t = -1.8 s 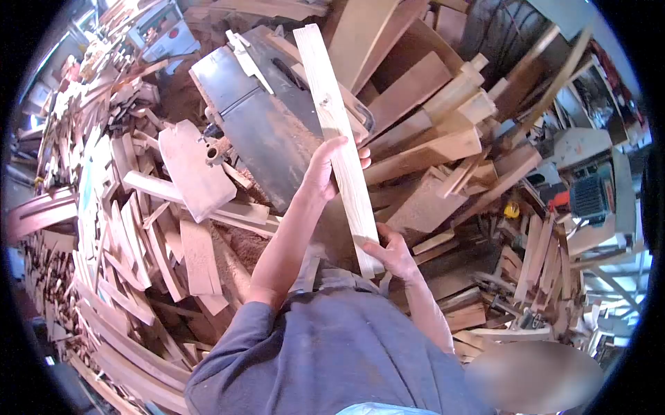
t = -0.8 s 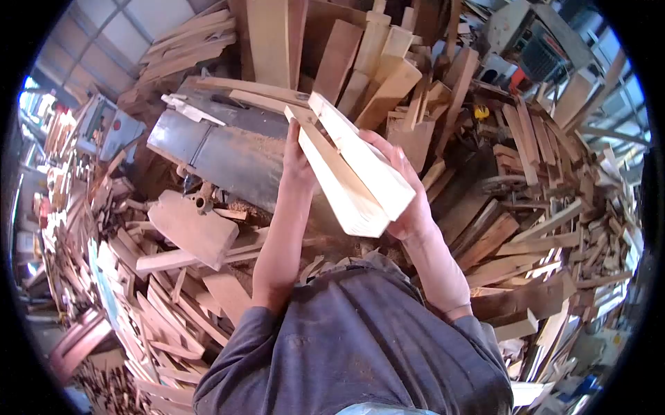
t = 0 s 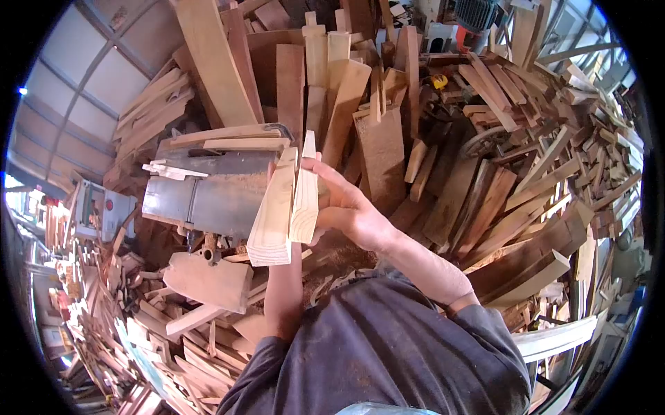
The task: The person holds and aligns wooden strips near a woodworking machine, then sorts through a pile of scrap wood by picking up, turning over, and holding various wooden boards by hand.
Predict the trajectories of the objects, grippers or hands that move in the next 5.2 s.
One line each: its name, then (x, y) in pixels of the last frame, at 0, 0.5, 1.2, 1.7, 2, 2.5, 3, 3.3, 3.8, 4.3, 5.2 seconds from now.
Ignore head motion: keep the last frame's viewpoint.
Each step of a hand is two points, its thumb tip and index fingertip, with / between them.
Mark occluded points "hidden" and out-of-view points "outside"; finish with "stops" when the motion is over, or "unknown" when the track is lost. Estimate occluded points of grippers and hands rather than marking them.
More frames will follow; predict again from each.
pair of pale wooden strips: (289, 199) (300, 194) (301, 189) (309, 190) (311, 179) (329, 169) (423, 167) (554, 166) hidden hidden hidden
left hand: (278, 163)/(318, 147) (278, 165)/(309, 153) (286, 159)/(325, 147) (284, 160)/(316, 151) (293, 151)/(308, 150) (327, 154)/(334, 151) (422, 177)/(411, 179) (395, 221)/(387, 218) (357, 235)/(348, 238) (336, 334)/(333, 336) (291, 354)/(294, 355)
right hand: (317, 219)/(304, 161) (325, 214)/(319, 159) (331, 206)/(320, 151) (337, 202)/(320, 161) (353, 215)/(353, 189) (378, 243)/(377, 215) (427, 247)/(438, 244) (531, 217)/(533, 217) (522, 190)/(524, 193) (365, 236)/(362, 230) (328, 276)/(323, 272)

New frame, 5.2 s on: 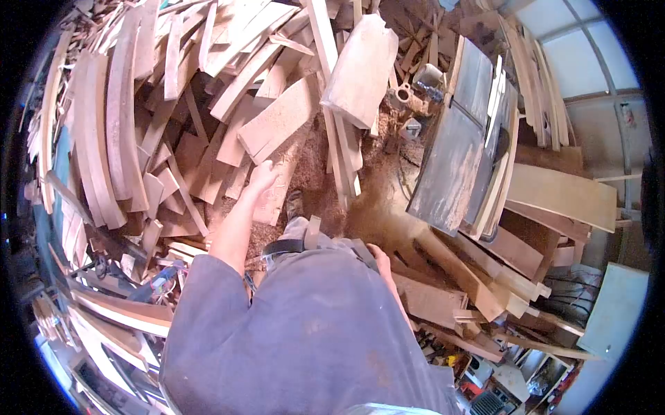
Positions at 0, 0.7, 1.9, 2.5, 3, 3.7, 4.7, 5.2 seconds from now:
left hand: (276, 170)/(271, 170) (274, 270)/(271, 273) (282, 233)/(277, 236) (285, 281)/(280, 282) (260, 268)/(259, 273) (213, 271)/(212, 276) (212, 249)/(208, 252) (197, 241)/(192, 242)
right hand: (365, 253)/(367, 245) (392, 251)/(389, 247) (388, 238)/(389, 229) (387, 264)/(388, 256) (391, 285)/(394, 280) (334, 279)/(333, 272) (345, 250)/(345, 251) (309, 241)/(314, 237)

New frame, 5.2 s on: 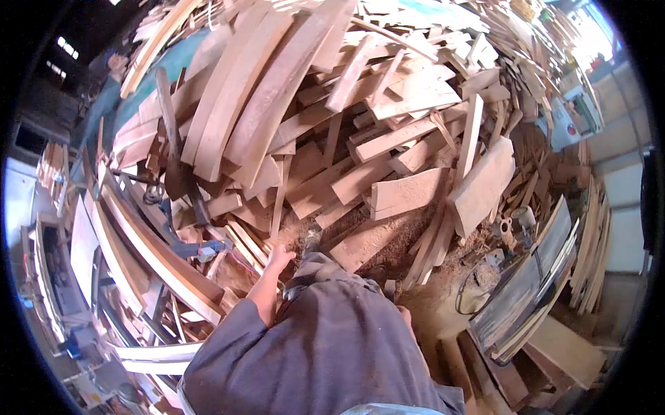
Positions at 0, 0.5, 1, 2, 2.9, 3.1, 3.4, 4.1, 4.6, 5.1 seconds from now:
left hand: (293, 254)/(287, 251) (279, 222)/(276, 220) (290, 234)/(285, 232) (292, 227)/(283, 228) (286, 220)/(280, 221) (287, 204)/(279, 202) (275, 141)/(258, 121) (277, 107)/(267, 84) stops
right hand: (391, 309)/(393, 306) (385, 291)/(384, 290) (383, 294)/(384, 291) (387, 284)/(388, 284) (393, 280)/(394, 280) (416, 263)/(417, 263) (406, 225)/(404, 227) (379, 110)/(378, 113) (377, 109)/(377, 109) (385, 117)/(383, 120)

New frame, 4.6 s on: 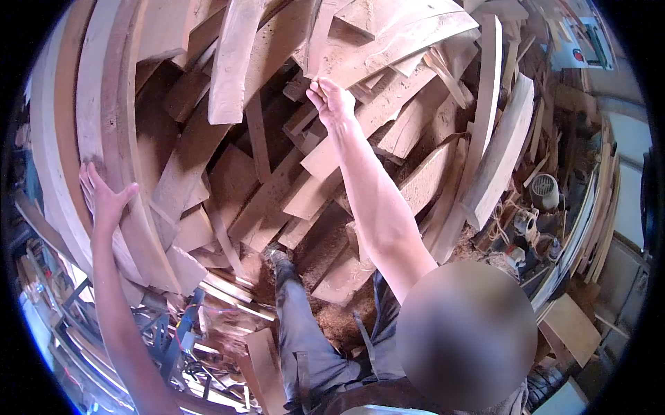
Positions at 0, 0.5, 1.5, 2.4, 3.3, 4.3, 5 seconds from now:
wide flat wooden board with a knot: (387, 12) (387, 12) (387, 12) (387, 12) outside (415, 45) (363, 233)
left hand: (127, 186)/(89, 163) (126, 186)/(88, 163) (131, 160)/(92, 133) (128, 159)/(94, 130) (127, 161)/(90, 133) (126, 161)/(91, 133) (351, 327)/(335, 281)
right hand: (321, 78)/(321, 78) (343, 96)/(340, 103) (261, 193)/(262, 199) (198, 166)/(202, 157) (369, 37)/(380, 20) (420, 102)/(422, 96) (423, 356)/(429, 337)

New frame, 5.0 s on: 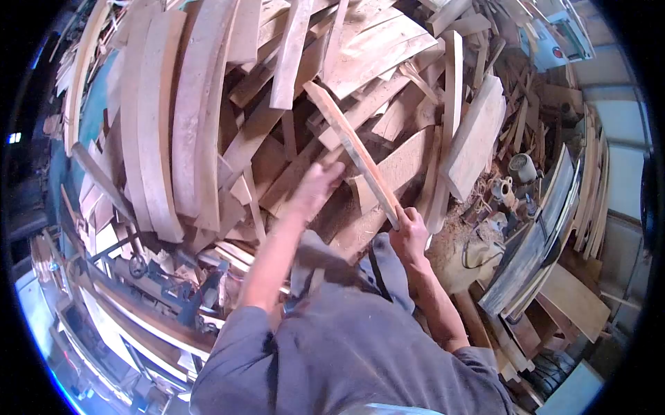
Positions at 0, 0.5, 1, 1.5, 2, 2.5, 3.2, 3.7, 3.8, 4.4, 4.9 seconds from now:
wide flat wooden board with a knot: (353, 150) (335, 238) (296, 252) (317, 315) (389, 345) (421, 251) (396, 229) (446, 230) (469, 228) (387, 260) (280, 261)
narrow wooden stick: (534, 282) (534, 282) (534, 282) (534, 282) (534, 282) (534, 282) (537, 294) (515, 310) (505, 314) (494, 331) (494, 331)
left hand: (343, 164)/(337, 162) (333, 204)/(336, 184) (310, 220)/(312, 192) (318, 241)/(325, 202) (314, 222)/(363, 198) (365, 228)/(374, 209) (368, 220)/(370, 208) (418, 230)/(414, 220) (434, 227)/(433, 216) (363, 238)/(374, 215) (321, 234)/(328, 216)
right hand: (399, 229)/(398, 206) (437, 250)/(454, 235) (423, 245)/(418, 228) (414, 288)/(419, 254) (385, 325)/(376, 322) (438, 310)/(449, 299) (509, 309)/(514, 315) (483, 329)/(480, 331) (469, 331)/(469, 333) (451, 285)/(450, 279) (442, 257)/(422, 238)

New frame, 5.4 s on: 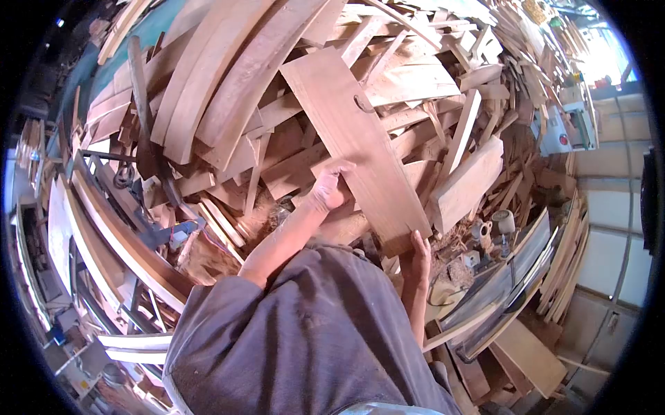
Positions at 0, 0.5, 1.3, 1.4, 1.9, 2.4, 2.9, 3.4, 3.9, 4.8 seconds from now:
wide flat wooden board with a knot: (356, 150) (356, 164) (332, 176) (324, 175) (330, 156) (367, 160) (378, 153) (316, 127) (213, 19) (208, 34)
left hand: (350, 167)/(360, 159) (333, 147)/(364, 151) (293, 145)/(349, 148) (283, 146)/(341, 143) (336, 146)/(323, 142) (346, 157)/(339, 146) (368, 180)/(371, 173) (324, 186)/(312, 169) (189, 60)/(175, 57) (263, 152)/(249, 138)
right hand: (416, 233)/(413, 225) (394, 259)/(398, 244) (361, 259)/(365, 239) (368, 263)/(377, 241) (374, 254)/(396, 229) (409, 244)/(405, 228) (411, 245)/(405, 226) (387, 227)/(386, 219) (384, 271)/(388, 270) (384, 279)/(387, 274)

